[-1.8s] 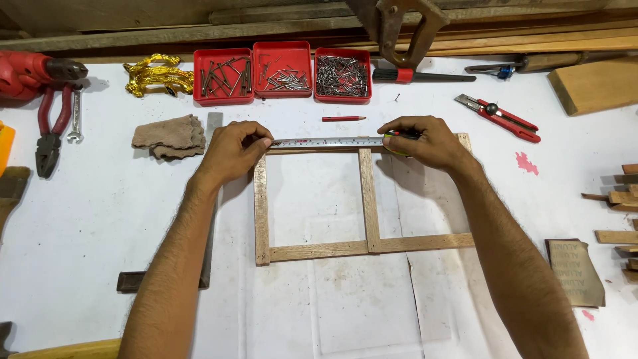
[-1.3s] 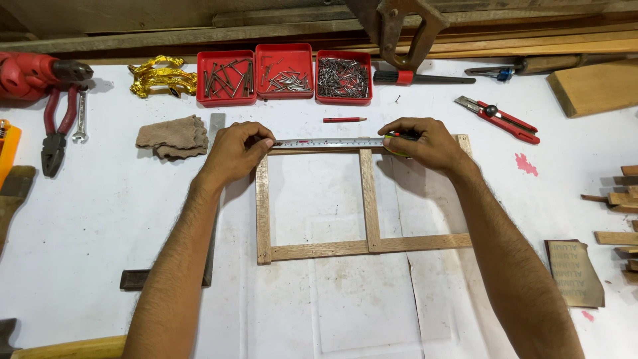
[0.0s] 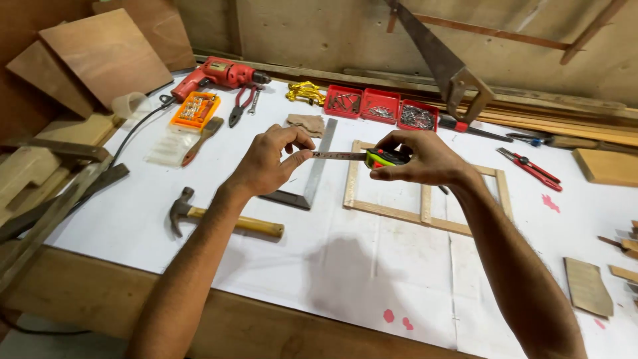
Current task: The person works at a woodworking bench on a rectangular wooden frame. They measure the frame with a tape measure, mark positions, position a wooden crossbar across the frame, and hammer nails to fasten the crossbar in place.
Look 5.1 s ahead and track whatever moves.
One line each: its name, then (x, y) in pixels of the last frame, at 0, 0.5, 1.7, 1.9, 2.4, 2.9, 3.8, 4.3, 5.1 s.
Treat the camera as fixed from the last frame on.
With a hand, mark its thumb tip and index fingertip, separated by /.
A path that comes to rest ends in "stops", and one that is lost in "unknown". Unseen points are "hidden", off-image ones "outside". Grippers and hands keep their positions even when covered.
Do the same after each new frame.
black and green tape measure: (385, 159) (266, 167) (241, 160) (234, 161) stops
left hand: (311, 156)/(309, 149) (236, 171)/(237, 156) (240, 155)/(235, 143) (274, 150)/(271, 139) (388, 179)/(386, 168) (419, 226)/(420, 188) (420, 234)/(417, 194) (420, 234)/(419, 195) (416, 246)/(415, 201)
right hand: (376, 178)/(378, 155) (254, 182)/(242, 152) (272, 157)/(269, 136) (305, 154)/(303, 136) (416, 178)/(417, 169) (428, 196)/(434, 192) (423, 201)/(428, 198) (423, 202)/(430, 198) (424, 207)/(431, 201)

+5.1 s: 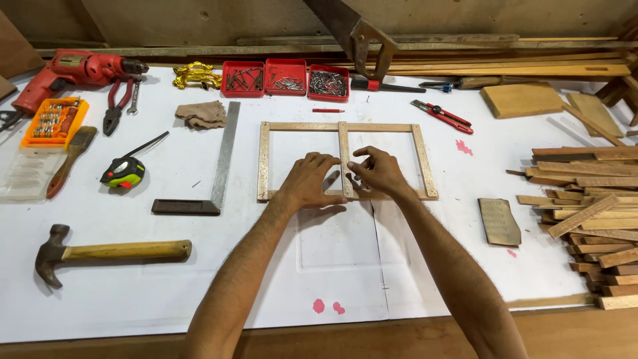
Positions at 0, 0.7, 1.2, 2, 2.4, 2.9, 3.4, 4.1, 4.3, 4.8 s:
small metal nail: hidden hidden hidden hidden (335, 76) (357, 110) (305, 121) (192, 166) hidden hidden
left hand: (345, 206)/(338, 161) (306, 135)/(299, 116) (314, 80)/(312, 71) (316, 75)/(318, 67) (328, 73)/(327, 64) (359, 121)/(355, 111) (299, 123)/(301, 120) (184, 168)/(184, 163) (179, 170)/(173, 159) (124, 176)/(92, 155)
right hand: (349, 165)/(357, 157) (348, 113)/(353, 105) (345, 80)/(346, 78) (331, 76)/(335, 76) (337, 73)/(342, 77) (359, 113)/(365, 115) (331, 136)/(338, 132) (203, 169)/(213, 166) (189, 168)/(199, 164) (126, 165)/(135, 134)

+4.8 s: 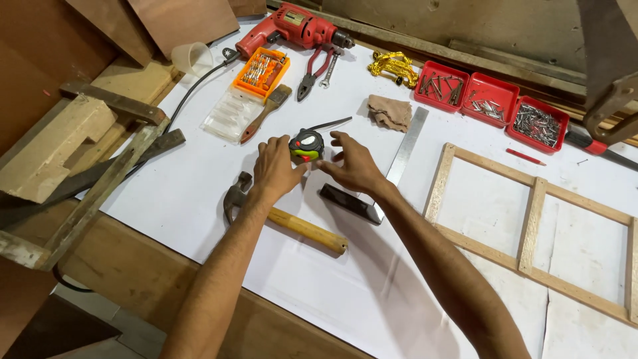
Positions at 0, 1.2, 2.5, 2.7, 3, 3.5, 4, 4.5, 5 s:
black and green tape measure: (307, 146) (590, 285) (597, 303) (597, 303) (598, 306) (600, 308) outside outside outside
left hand: (305, 169)/(287, 139) (606, 307)/(558, 268) (451, 237)/(441, 230) (449, 237)/(440, 231) (449, 238)/(440, 232) (451, 235)/(441, 228) (551, 281)/(540, 272) (559, 285)/(545, 276) (559, 288)/(547, 281)
right hand: (317, 164)/(332, 134) (571, 320)/(579, 269) (573, 310)/(569, 288) (573, 311)/(569, 288) (572, 312)/(571, 290) (572, 311)/(574, 294) outside outside outside

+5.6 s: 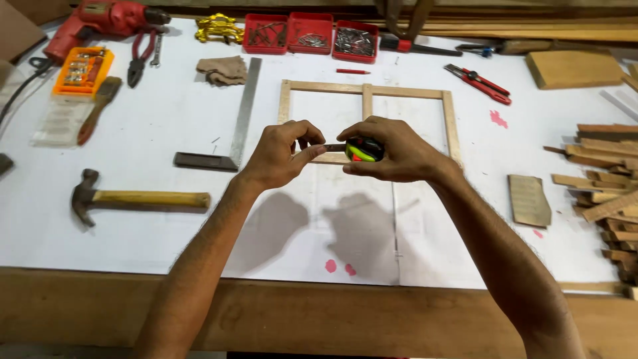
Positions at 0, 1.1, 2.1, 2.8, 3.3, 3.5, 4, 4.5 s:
black and green tape measure: (364, 150) (190, 133) (182, 133) stops
wooden crossbar: (367, 115) (367, 115) (364, 127) (319, 125) (308, 129) stops
left hand: (325, 151)/(320, 144) (158, 135)/(159, 125) (328, 137)/(328, 123) (276, 127)/(282, 120) (292, 138)/(289, 121) (288, 136)/(289, 123) stops
right hand: (346, 173)/(344, 141) (180, 149)/(169, 117) (350, 115)/(369, 108) (318, 124)/(320, 125) (305, 127)/(310, 125) (306, 127)/(311, 129) stops

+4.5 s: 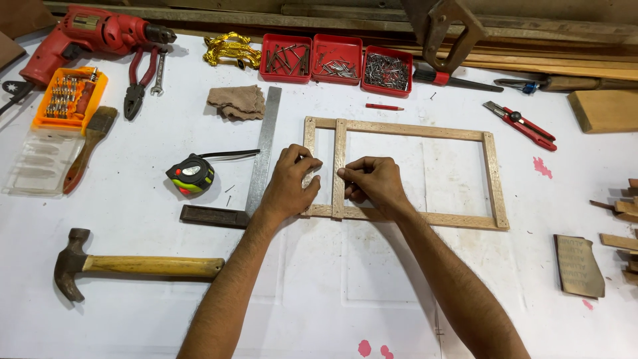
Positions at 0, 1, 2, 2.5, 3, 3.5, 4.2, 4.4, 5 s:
left hand: (317, 178)/(319, 166) (335, 127)/(331, 119) (373, 80)/(372, 77) (322, 71)/(317, 61) (290, 77)/(300, 71) (296, 87)/(299, 81) (367, 96)/(366, 86) (373, 95)/(373, 86) (368, 86)/(379, 79)
right hand: (342, 171)/(344, 174) (388, 126)/(391, 126) (401, 83)/(399, 81) (345, 69)/(344, 57) (341, 80)/(335, 77) (346, 88)/(338, 85) (402, 95)/(398, 94) (401, 102)/(401, 96) (397, 87)/(396, 83)

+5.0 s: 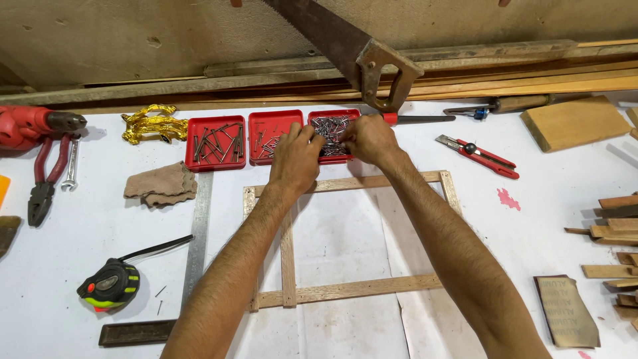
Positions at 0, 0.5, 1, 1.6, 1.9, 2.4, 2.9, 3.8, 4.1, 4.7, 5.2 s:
claw hammer with wooden handle: outside outside outside outside outside outside outside (128, 336) (237, 347) (381, 276) (351, 227)
small metal nail: hidden hidden (346, 132) (346, 232) outside outside outside outside (69, 331) (266, 219) (279, 182)
left hand: (310, 152)/(320, 143) (309, 146)/(321, 139) (333, 145)/(336, 134) (327, 251)/(338, 230) outside outside outside outside (63, 337)/(57, 330) (266, 219)/(262, 215) (275, 184)/(276, 181)
right hand: (343, 145)/(342, 140) (348, 134)/(346, 132) (354, 138)/(349, 128) (380, 261)/(354, 205) outside/(262, 283) outside/(62, 355) outside outside outside (353, 272)/(364, 285) (329, 216)/(341, 234)

